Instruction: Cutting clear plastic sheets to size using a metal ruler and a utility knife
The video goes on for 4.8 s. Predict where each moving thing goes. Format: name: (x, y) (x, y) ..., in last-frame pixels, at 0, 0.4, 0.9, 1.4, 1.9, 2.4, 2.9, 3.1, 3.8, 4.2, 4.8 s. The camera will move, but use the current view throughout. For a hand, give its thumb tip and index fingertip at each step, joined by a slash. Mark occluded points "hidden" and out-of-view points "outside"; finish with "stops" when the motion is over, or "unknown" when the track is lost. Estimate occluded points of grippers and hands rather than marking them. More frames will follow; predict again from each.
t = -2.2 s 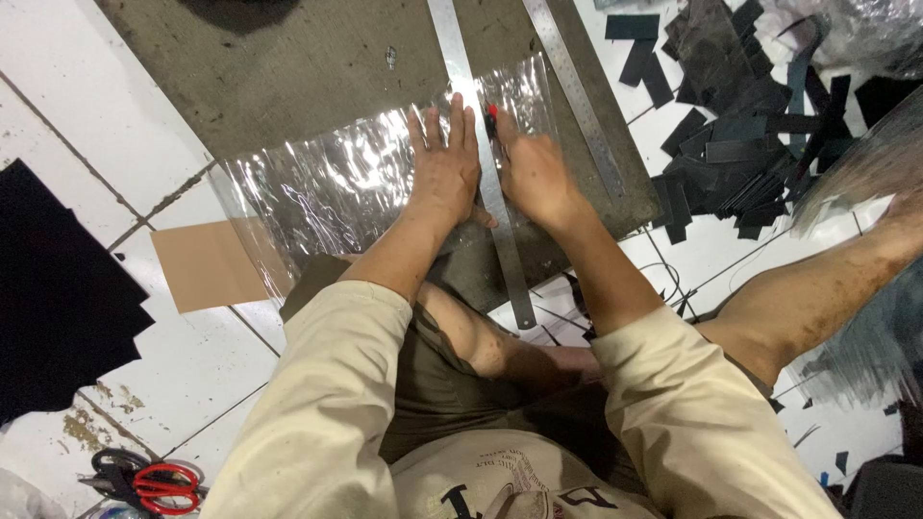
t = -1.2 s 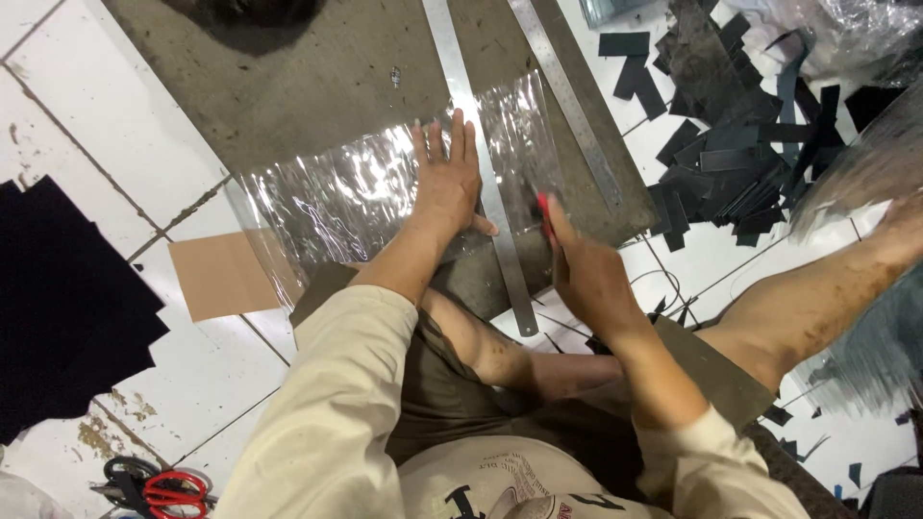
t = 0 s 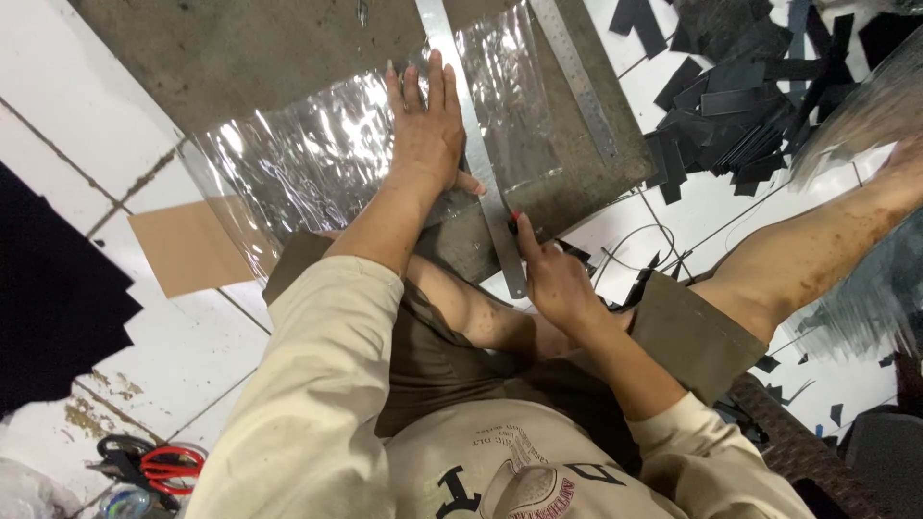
red utility knife: (518, 226) (518, 135) (463, 56) (506, 208) (503, 117) (463, 60) (502, 201) (521, 241) (461, 54) (505, 218) (467, 40)
right hand: (528, 264)/(527, 213) (526, 169)/(519, 116) (484, 100)/(469, 55) (521, 252)/(517, 194) (515, 153)/(513, 101) (493, 101)/(483, 44) (519, 249)/(511, 189) (542, 275)/(528, 225) (482, 102)/(471, 56) (524, 262)/(511, 208) (482, 90)/(468, 41)

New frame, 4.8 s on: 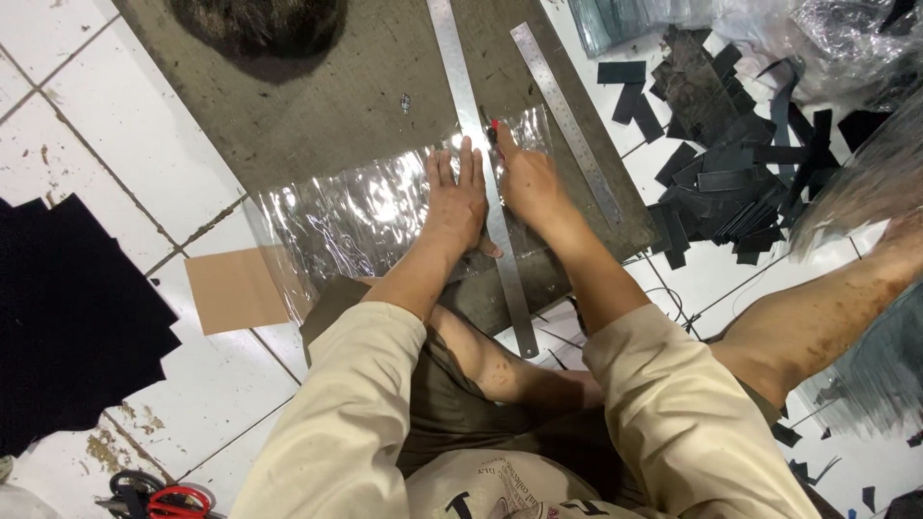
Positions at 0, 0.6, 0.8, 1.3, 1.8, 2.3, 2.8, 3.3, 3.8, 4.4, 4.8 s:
red utility knife: (495, 133) (549, 274) (589, 207) (721, 95) outside (664, 211) (646, 283) (645, 310) stops
large clear plastic sheet: (401, 209) (401, 209) (401, 209) (401, 209) (401, 209) (401, 209) (385, 236) (375, 235) (427, 200) (435, 214) (430, 211)
small clear plastic piece: hidden hidden (532, 184) (623, 130) outside outside outside outside outside hidden hidden
left hand: (487, 249)/(476, 153) (496, 256)/(476, 151) (499, 254)/(479, 149) (507, 253)/(485, 148) (504, 254)/(484, 141) (503, 243)/(483, 139) (436, 222)/(419, 144) (415, 171)/(387, 150) (452, 130)/(433, 124) (495, 250)/(481, 152) (496, 264)/(478, 155)
right hand: (506, 170)/(495, 130) (533, 292)/(535, 247) (563, 222)/(575, 219) (665, 117)/(680, 114) outside (650, 214)/(674, 201) (627, 282)/(657, 271) (511, 329)/(530, 289) (514, 328)/(528, 288) (498, 320)/(512, 284) (498, 312)/(515, 299)

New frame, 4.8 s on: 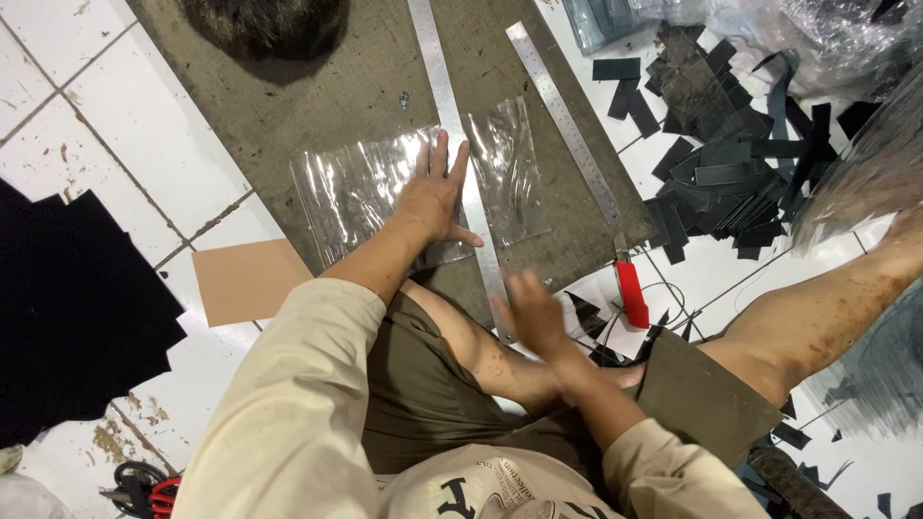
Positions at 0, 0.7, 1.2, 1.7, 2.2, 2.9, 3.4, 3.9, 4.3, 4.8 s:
long metal ruler: (457, 147) (460, 171) (461, 170) (461, 169) (460, 172) (458, 172) (458, 166) (457, 169) stops
short metal ruler: (564, 121) (574, 154) (605, 219) (600, 216) (600, 217) (590, 121) (581, 115) stops
left hand: (483, 246)/(465, 142) (477, 251)/(472, 151) (470, 256)/(458, 145) (472, 255)/(460, 142) (471, 255)/(458, 142) (473, 261)/(454, 149) stops
right hand: (489, 298)/(505, 285) (611, 175)/(613, 179) (591, 215)/(617, 219) (587, 214)/(612, 216) (589, 215)/(613, 216) (578, 118)/(599, 112) (568, 112)/(594, 113) stops

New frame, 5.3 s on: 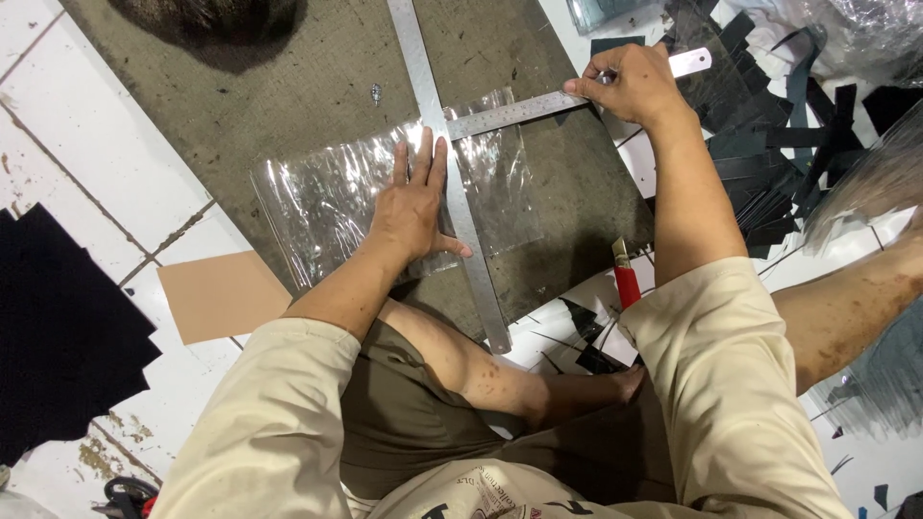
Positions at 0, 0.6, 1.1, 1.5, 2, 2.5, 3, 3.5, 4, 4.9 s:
red utility knife: (627, 284) (627, 284) (627, 284) (627, 284) (627, 284) (622, 278) (617, 272) (491, 169) (449, 133) (478, 252)
long metal ruler: (446, 164) (444, 169) (448, 168) (449, 165) (450, 165) (429, 155) stops
short metal ruler: (580, 95) (593, 210) (599, 217) (602, 215) (603, 216) (549, 134) (530, 145) stops
left hand: (465, 261)/(441, 139) (457, 251)/(438, 132) (459, 253)/(438, 129) (461, 251)/(439, 125) (462, 251)/(438, 127) (467, 242)/(439, 132) (466, 242)/(436, 133) (462, 243)/(434, 134) (460, 245)/(433, 133) (466, 239)/(433, 127)
right hand: (565, 88)/(595, 92) (596, 203)/(608, 194) (588, 212)/(606, 195) (589, 209)/(609, 192) (588, 209)/(609, 194) (575, 186)/(579, 155) (603, 280)/(624, 269) (498, 191)/(500, 145) (464, 167)/(454, 119) (487, 291)/(494, 240)

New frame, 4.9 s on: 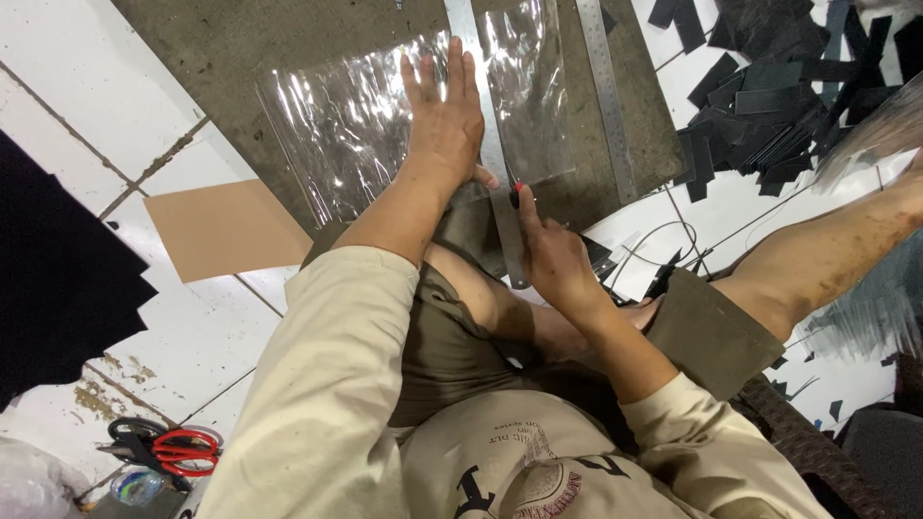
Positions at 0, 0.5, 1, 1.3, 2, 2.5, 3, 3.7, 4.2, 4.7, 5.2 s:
red utility knife: (519, 196) (538, 222) (492, 44) (491, 63) (523, 219) (545, 167) (483, 44) (530, 234) (482, 27) (514, 182) (599, 115)
left hand: (493, 183)/(465, 53) (492, 184)/(464, 57) (491, 188)/(466, 61) (490, 181)/(468, 59) (492, 179)/(465, 52) (491, 189)/(461, 61) (462, 139)/(460, 53) (486, 178)/(457, 51) (480, 176)/(459, 52) (481, 177)/(458, 52) (492, 179)/(467, 52)
right hand: (518, 240)/(531, 184) (560, 264)/(544, 215) (507, 89)/(496, 36) (520, 103)/(508, 40) (533, 257)/(533, 208) (561, 222)/(550, 156) (498, 90)/(487, 38) (548, 266)/(539, 223) (495, 74)/(486, 19) (523, 232)/(512, 171) (556, 142)/(566, 136)

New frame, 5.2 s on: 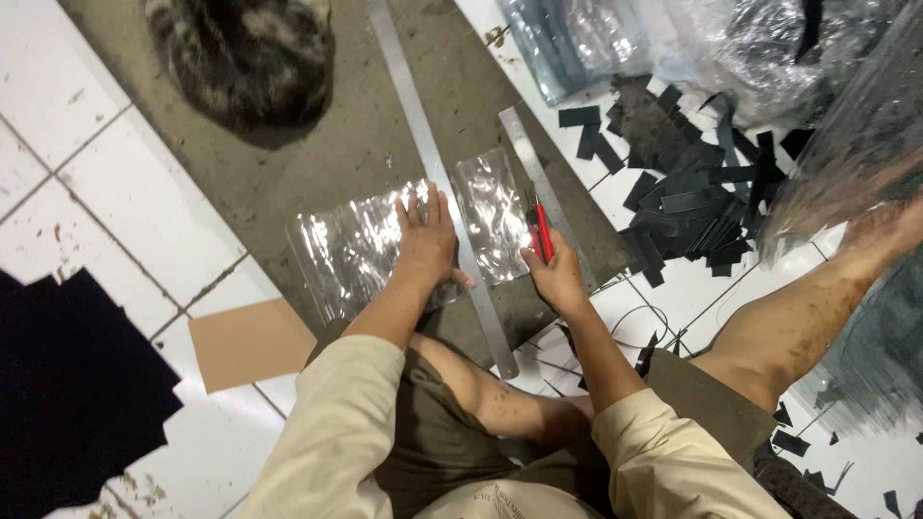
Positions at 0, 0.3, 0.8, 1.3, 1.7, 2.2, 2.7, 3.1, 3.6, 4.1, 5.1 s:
red utility knife: (544, 231) (681, 118) outside (664, 144) (629, 320) (632, 341) stops
long metal ruler: (440, 183) (440, 183) (440, 183) (440, 183) (440, 183) (472, 208) (477, 217) (471, 222) stops
large clear plastic sheet: (374, 254) (374, 254) (374, 254) (374, 254) (383, 286) (403, 263) (463, 244) (461, 244) (448, 241) stops
small clear plastic piece: hidden (588, 138) (590, 13) (600, 59) (600, 59) (600, 59) (600, 59) hidden hidden hidden hidden
left hand: (473, 288)/(443, 196) (477, 289)/(446, 197) (476, 290)/(445, 193) (474, 275)/(445, 187) (426, 239)/(367, 190) (382, 261)/(331, 261) (426, 243)/(373, 232) (476, 287)/(459, 209) (480, 305)/(455, 213) (481, 308)/(456, 213) (478, 309)/(461, 207)
right hand: (521, 253)/(528, 248) (615, 146)/(632, 134) (635, 27)/(647, 9) (646, 158)/(664, 142) (614, 309)/(637, 302) (495, 352)/(519, 316) (508, 345)/(518, 310) (497, 347)/(507, 313) (536, 288)/(546, 272) (581, 229)/(579, 223) (526, 205)/(525, 205)

